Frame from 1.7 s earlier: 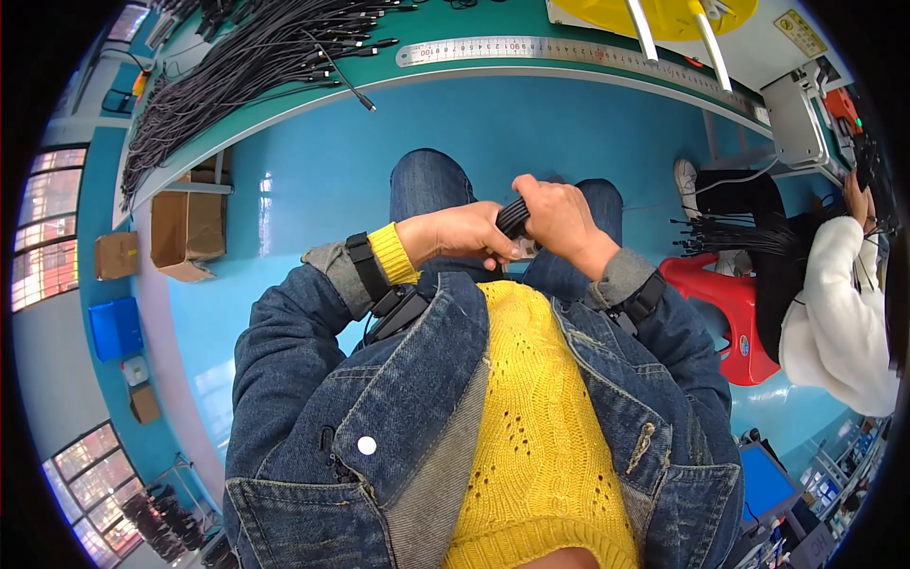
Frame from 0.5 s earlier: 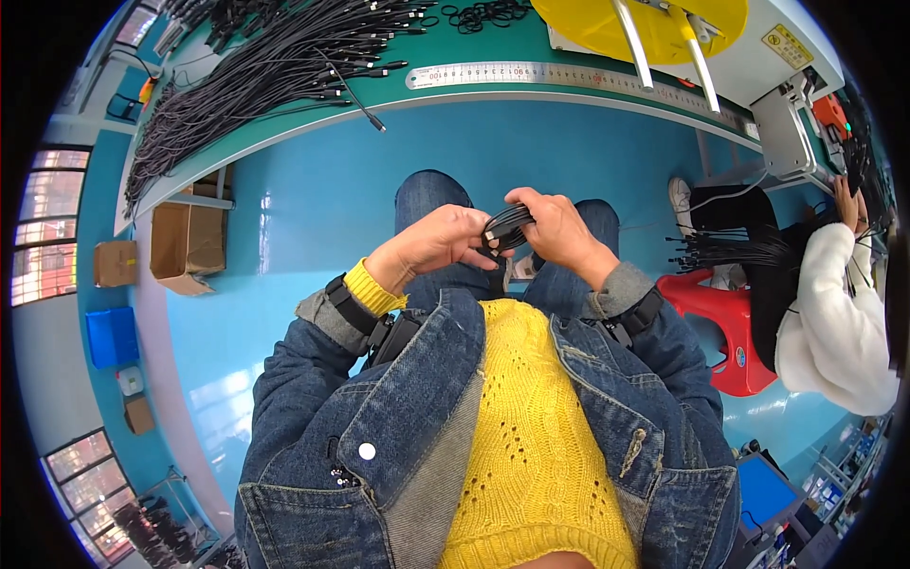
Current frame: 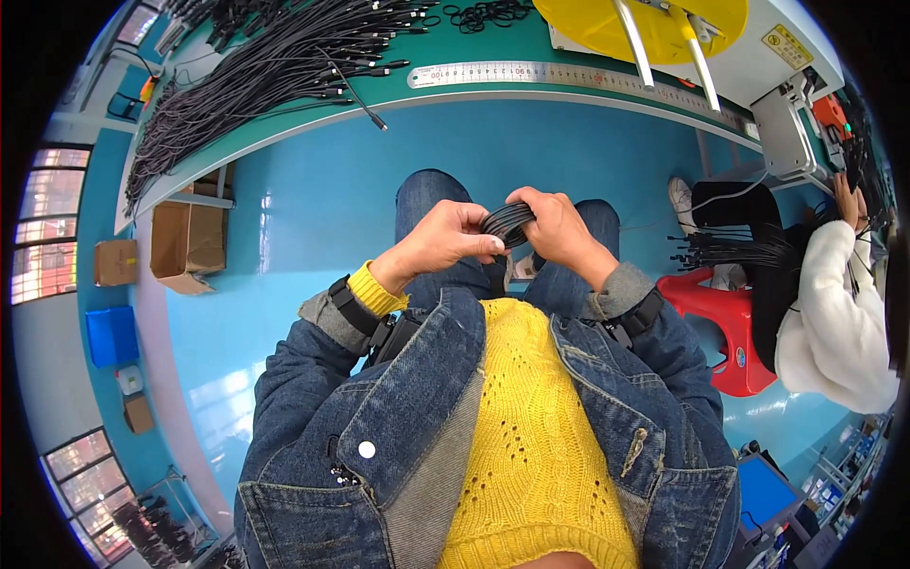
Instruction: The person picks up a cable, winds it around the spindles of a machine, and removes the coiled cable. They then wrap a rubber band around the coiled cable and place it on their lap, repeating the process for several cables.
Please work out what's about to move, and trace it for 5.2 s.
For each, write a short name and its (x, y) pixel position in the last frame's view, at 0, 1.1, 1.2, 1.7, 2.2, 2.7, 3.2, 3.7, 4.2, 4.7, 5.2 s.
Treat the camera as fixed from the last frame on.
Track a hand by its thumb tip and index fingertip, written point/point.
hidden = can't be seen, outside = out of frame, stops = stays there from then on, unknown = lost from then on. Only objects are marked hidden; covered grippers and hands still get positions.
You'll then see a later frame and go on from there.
black cable: (508, 225) (451, 216) (449, 218) (439, 215) (442, 197) (382, 138) (362, 106) (365, 87) (362, 109) (450, 154) (445, 161)
black rubber band: hidden hidden hidden hidden hidden hidden (451, 6) (421, 54) (446, 137) (459, 132) hidden
left hand: (495, 243)/(502, 236) (473, 253)/(464, 252) (472, 253)/(464, 253) (451, 237)/(451, 247) (456, 211)/(464, 222) (405, 134)/(414, 143) (383, 93)/(395, 103) (397, 77)/(404, 78) (399, 103)/(397, 101) (470, 185)/(477, 172) (454, 164)/(483, 159)
right hand: (521, 217)/(514, 203) (457, 203)/(460, 195) (457, 203)/(458, 194) (449, 214)/(440, 206) (452, 201)/(440, 194) (446, 32)/(444, 25) (455, 6)/(454, 7) (427, 46)/(421, 53) (437, 111)/(422, 114) (463, 147)/(440, 115) (495, 135)/(492, 124)

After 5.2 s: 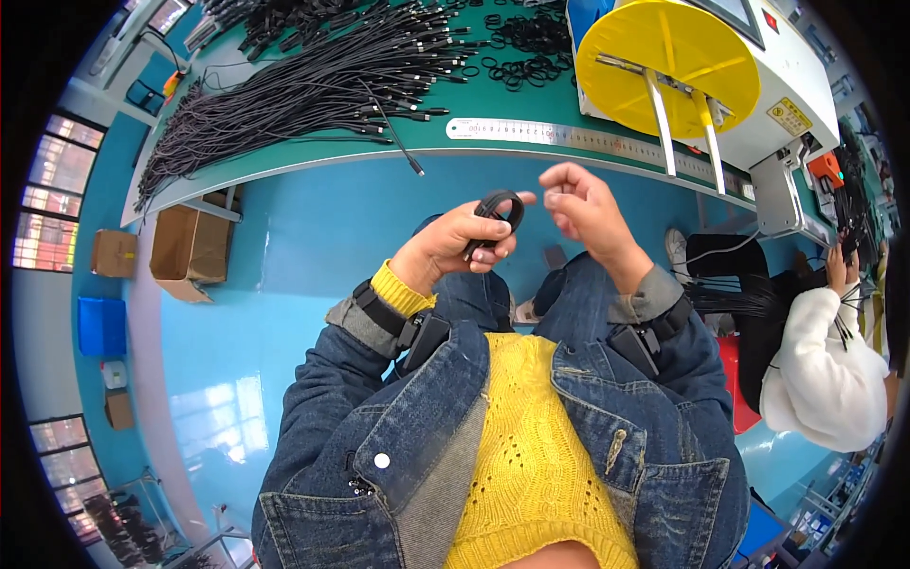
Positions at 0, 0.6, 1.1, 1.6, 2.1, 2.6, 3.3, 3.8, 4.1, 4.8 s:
black cable: (496, 218) (517, 217) (513, 216) (493, 246) (501, 237) (500, 256) (503, 246) (498, 231) (502, 218) (457, 164)
left hand: (507, 223)/(527, 219) (493, 221)/(516, 217) (494, 225)/(505, 215) (510, 259)/(512, 253) (516, 276)/(510, 271) (503, 250)/(518, 262) (518, 276)/(509, 271) (517, 261)/(509, 245) (519, 253)/(513, 242) (466, 154)/(461, 173)
right hand: (541, 201)/(537, 188) (539, 202)/(541, 198) (537, 208)/(533, 198) (506, 239)/(505, 224) (509, 229)/(502, 208) (517, 246)/(519, 235) (507, 259)/(514, 241) (481, 244)/(498, 227) (482, 223)/(503, 216) (555, 286)/(558, 295)

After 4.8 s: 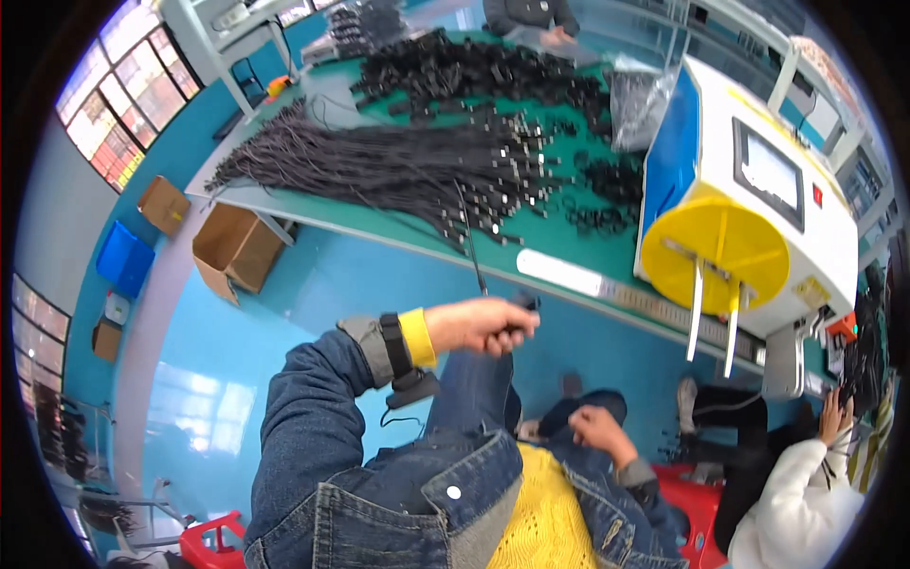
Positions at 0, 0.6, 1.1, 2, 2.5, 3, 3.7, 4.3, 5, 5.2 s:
black cable: hidden (443, 171) (439, 171) (708, 383) (725, 290) (715, 268) (725, 290) (734, 335) (747, 339) (743, 339)
left hand: (535, 299)/(526, 314) (444, 183)/(447, 176) (440, 189)/(446, 182) (711, 376)/(700, 389) (727, 293)/(717, 307) (715, 282)/(717, 278) (708, 300)/(716, 286) (708, 340)/(725, 316) (739, 356)/(758, 339) (733, 361)/(743, 353)
right hand: (571, 420)/(571, 427) (573, 417)/(572, 424) (581, 410)/(579, 410) (762, 393)/(778, 386) (768, 324)/(777, 318) (749, 302)/(753, 298) (682, 405)/(680, 404) (664, 412)/(659, 413) (739, 357)/(740, 358) (739, 355)/(738, 362)

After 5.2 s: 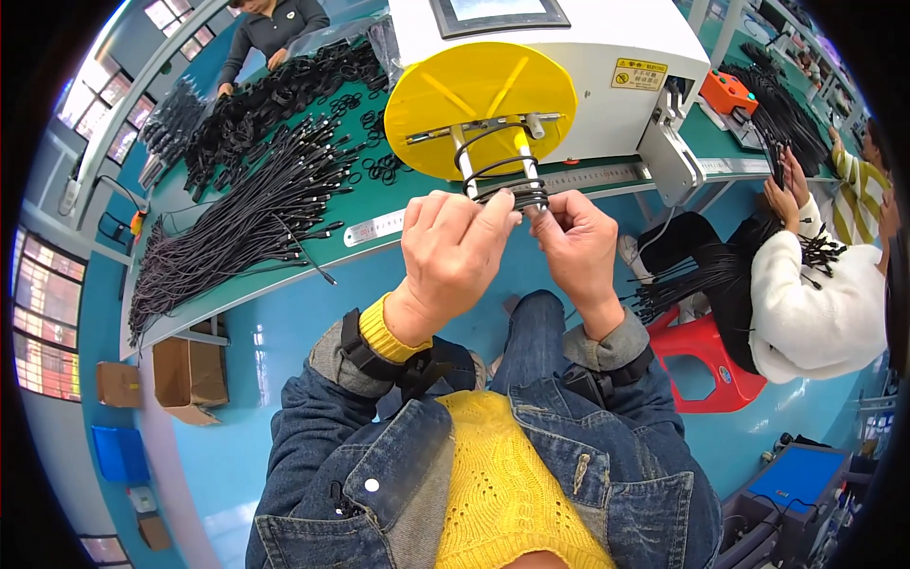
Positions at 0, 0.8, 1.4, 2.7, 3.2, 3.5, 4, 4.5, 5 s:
black cable: (512, 189) (515, 184) (526, 186) (412, 375) (413, 351) (390, 351) (321, 332) (360, 300) (417, 313)
black rubber band: hidden hidden hidden hidden hidden hidden (371, 189) (393, 295) (450, 320)
left hand: (507, 219)/(503, 205) (511, 203)/(474, 127) (524, 204)/(496, 188) (439, 375)/(433, 375) (426, 359)/(430, 367) (406, 367)/(408, 367) (346, 338)/(349, 335) (383, 303)/(387, 296) (443, 323)/(444, 321)
right hand: (530, 207)/(539, 213) (526, 204)/(536, 125) (523, 191)/(540, 168) (433, 349)/(432, 334) (426, 339)/(424, 334) (400, 339)/(395, 331) (369, 199)/(376, 195) (387, 297)/(392, 305) (450, 319)/(450, 323)

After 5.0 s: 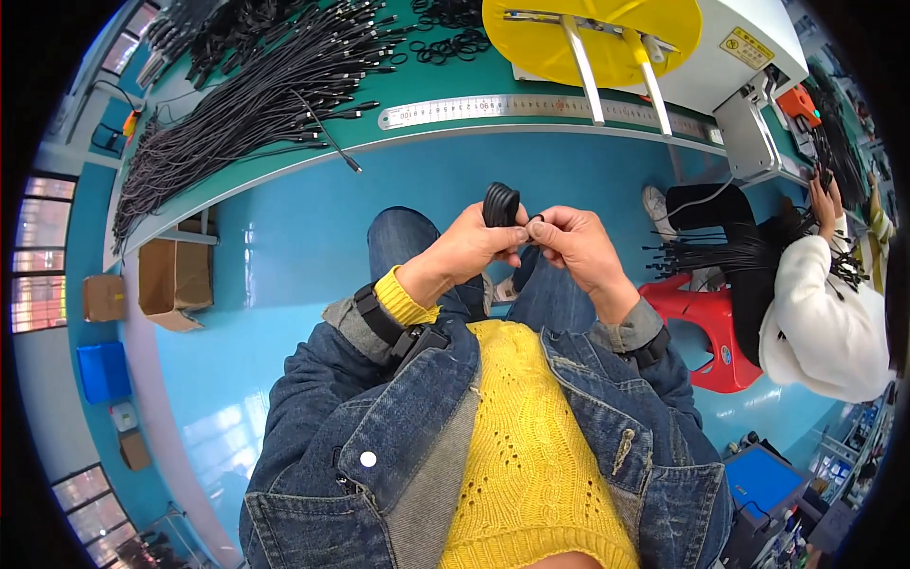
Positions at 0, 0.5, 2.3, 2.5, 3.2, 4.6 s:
black cable: (500, 209) (482, 217) (412, 285) (213, 1) hidden hidden
black cable: hidden hidden hidden hidden (171, 112) (630, 35)
left hand: (526, 229)/(524, 226) (501, 244)/(503, 236) (435, 302)/(415, 305) (198, 39)/(215, 49) (174, 116)/(172, 107) (631, 40)/(638, 28)
right hand: (533, 225)/(529, 229) (529, 227)/(516, 208) (457, 271)/(478, 271) (491, 287)/(503, 289) (496, 285)/(499, 283) (701, 83)/(707, 78)

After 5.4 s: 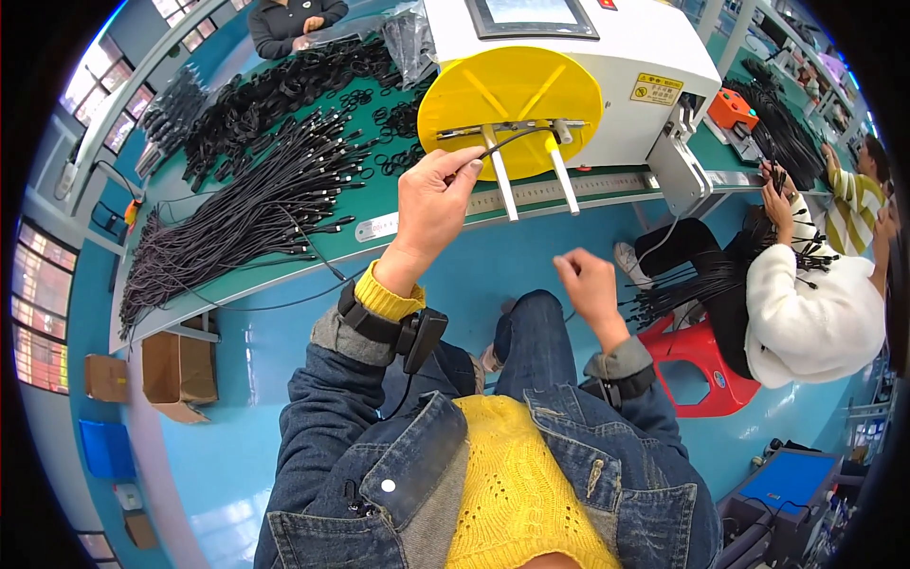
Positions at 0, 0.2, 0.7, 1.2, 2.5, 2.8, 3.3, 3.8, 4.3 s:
black cable: (481, 155) (470, 158) (521, 177) (550, 175) (564, 190) (530, 295) (447, 354) (452, 350) (456, 368)
left hand: (477, 168)/(479, 151) (466, 175)/(467, 159) (486, 204)/(487, 175) (542, 201)/(545, 164) (545, 204)/(535, 184) (521, 311)/(514, 299) (450, 323)/(468, 343) (462, 357)/(464, 369) (471, 382)/(466, 392)
right hand: (559, 259)/(566, 263) (557, 306)/(561, 309) (556, 314)/(557, 321) (579, 254)/(578, 257) (554, 197)/(576, 179) (532, 295)/(539, 279) (451, 332)/(457, 323) (449, 353)/(451, 342) (460, 361)/(459, 352)

